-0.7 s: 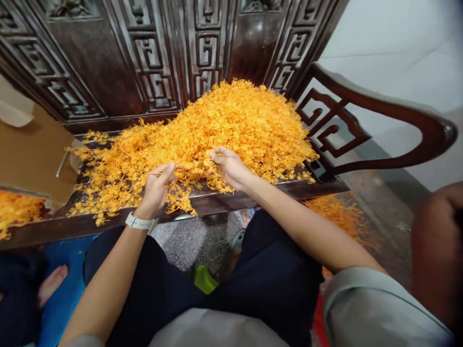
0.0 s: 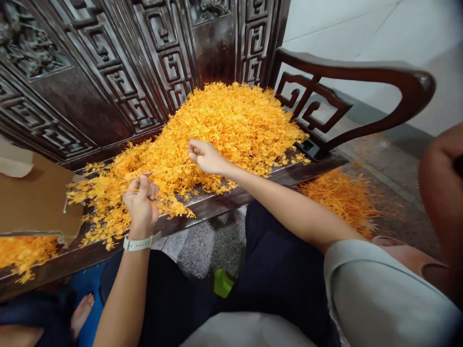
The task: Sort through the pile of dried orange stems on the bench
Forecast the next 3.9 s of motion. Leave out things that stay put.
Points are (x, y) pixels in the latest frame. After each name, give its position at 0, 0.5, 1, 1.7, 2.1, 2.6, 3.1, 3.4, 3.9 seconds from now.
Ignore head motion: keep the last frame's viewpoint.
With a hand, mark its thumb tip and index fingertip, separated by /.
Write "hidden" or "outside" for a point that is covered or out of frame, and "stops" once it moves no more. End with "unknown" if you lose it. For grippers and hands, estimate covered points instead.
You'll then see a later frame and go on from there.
branched orange dried stem: (165, 188) (123, 196) (170, 201) (129, 200) (168, 204) (161, 202) (152, 203) (176, 209) (160, 211)
left hand: (150, 175)/(153, 179) (113, 177)/(117, 183) (149, 174)/(156, 174) (120, 182)/(122, 189) (143, 175)/(150, 177) (138, 178)/(142, 183) (122, 176)/(130, 173) (152, 175)/(158, 171) (147, 180)/(146, 182)
right hand: (193, 155)/(197, 154) (186, 261)/(189, 264) (177, 187)/(185, 185) (208, 227)/(213, 220) (183, 176)/(187, 174) (174, 204)/(189, 206) (214, 120)/(190, 143) (172, 200)/(181, 199) (160, 219)/(180, 225)

